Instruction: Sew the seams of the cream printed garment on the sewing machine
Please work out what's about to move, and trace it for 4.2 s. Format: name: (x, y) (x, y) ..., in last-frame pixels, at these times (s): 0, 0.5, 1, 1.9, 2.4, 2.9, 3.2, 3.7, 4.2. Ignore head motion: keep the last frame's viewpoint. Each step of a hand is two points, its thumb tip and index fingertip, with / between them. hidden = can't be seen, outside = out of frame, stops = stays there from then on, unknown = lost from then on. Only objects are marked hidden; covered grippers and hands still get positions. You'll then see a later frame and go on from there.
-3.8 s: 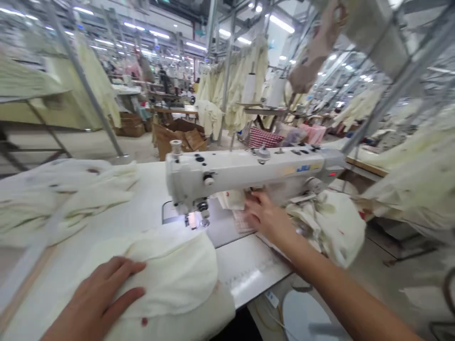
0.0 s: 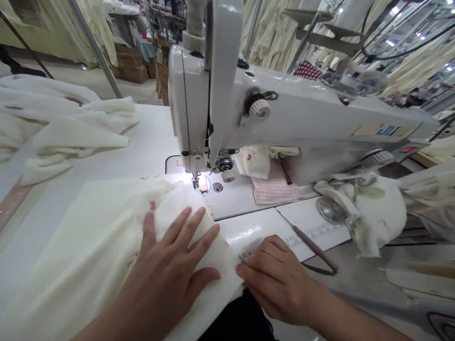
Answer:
cream printed garment: (132, 251) (124, 237) (123, 222) (105, 301) outside hidden outside hidden hidden
left hand: (212, 266)/(218, 229) (197, 247)/(194, 209) (178, 181)/(182, 162) (120, 161)/(156, 172) unknown
right hand: (249, 275)/(239, 273) (238, 270)/(227, 268) (202, 206)/(196, 204) (211, 259)/(215, 249) outside/(253, 306) (351, 330)/(310, 299) (318, 306)/(316, 289) (319, 328)/(301, 333) outside

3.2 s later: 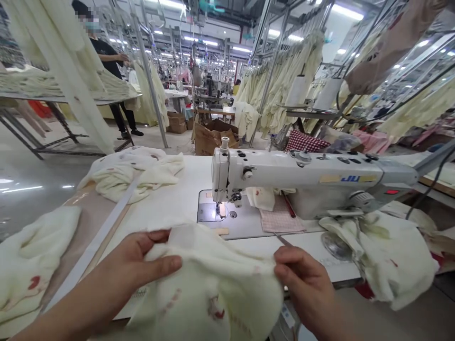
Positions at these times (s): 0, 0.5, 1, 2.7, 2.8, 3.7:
cream printed garment: (210, 289) (196, 285) (123, 284) (179, 244) (180, 243) (172, 234)
left hand: (181, 250)/(188, 237) (174, 253)/(182, 244) (174, 222)/(165, 227) (221, 228)/(221, 215) (219, 223)/(220, 216) (228, 271)/(226, 263)
right hand: (278, 269)/(278, 261) (277, 278)/(269, 282) (220, 330)/(208, 319) unknown

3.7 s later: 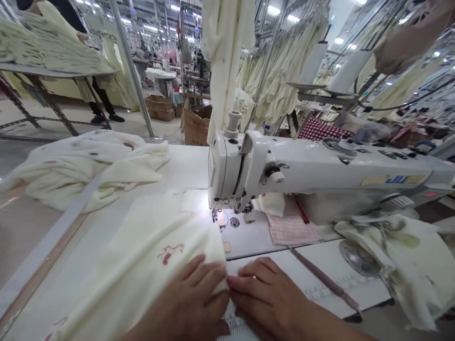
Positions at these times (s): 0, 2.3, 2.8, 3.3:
cream printed garment: (146, 265) hidden (106, 311) (83, 321)

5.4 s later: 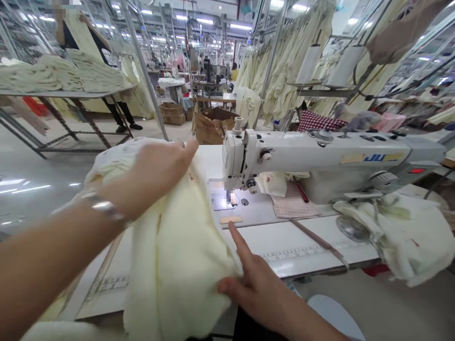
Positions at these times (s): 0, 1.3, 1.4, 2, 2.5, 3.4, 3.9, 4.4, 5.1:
cream printed garment: (178, 256) (185, 244) (184, 245) (184, 244) (181, 244) (184, 221) (187, 224) (186, 223) (176, 227)
left hand: (181, 160)/(183, 158) (222, 221)/(224, 227) (223, 222)/(224, 229) (229, 216)/(227, 223) (228, 215)/(229, 220) (227, 215)/(234, 206) (226, 219)/(233, 217) (225, 212)/(230, 209) (221, 226)/(227, 225)
right hand: (220, 293)/(230, 230) (236, 278)/(218, 283) unknown

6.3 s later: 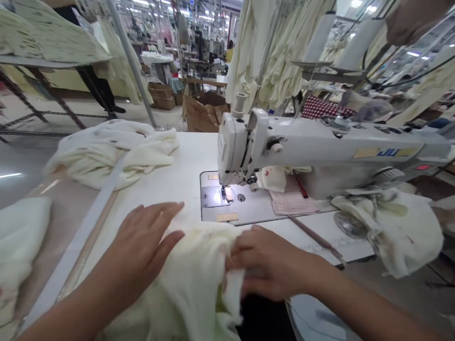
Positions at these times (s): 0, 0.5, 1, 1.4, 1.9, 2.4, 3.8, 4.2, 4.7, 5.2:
cream printed garment: (188, 279) (191, 302) outside outside hidden (149, 284) (187, 248) (182, 244) (173, 237) (173, 221)
left hand: (183, 238)/(186, 210) (159, 276)/(155, 274) unknown
right hand: (236, 278)/(228, 267) (219, 252)/(224, 254) (260, 243)/(259, 226) (275, 243)/(272, 229) unknown

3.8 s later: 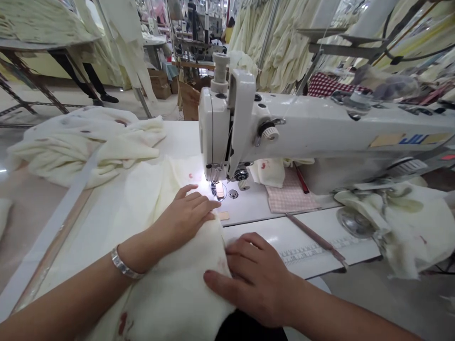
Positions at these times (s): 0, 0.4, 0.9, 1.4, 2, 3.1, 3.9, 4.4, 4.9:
cream printed garment: (160, 260) (156, 254) (144, 246) (149, 225) (153, 224) (151, 220) (186, 250) (124, 259) (115, 257)
left hand: (212, 211)/(218, 208) (211, 207)/(207, 215) (211, 222)/(218, 219) (207, 209)/(216, 198) (208, 208)/(215, 207) (205, 201)/(211, 200) (184, 252)/(202, 247) (155, 233)/(175, 211) (171, 233)/(183, 225)
right hand: (225, 279)/(209, 277) (226, 270)/(216, 271) (228, 260)/(217, 264) (222, 227)/(215, 233) (233, 227)/(225, 230) (221, 214)/(219, 216) unknown

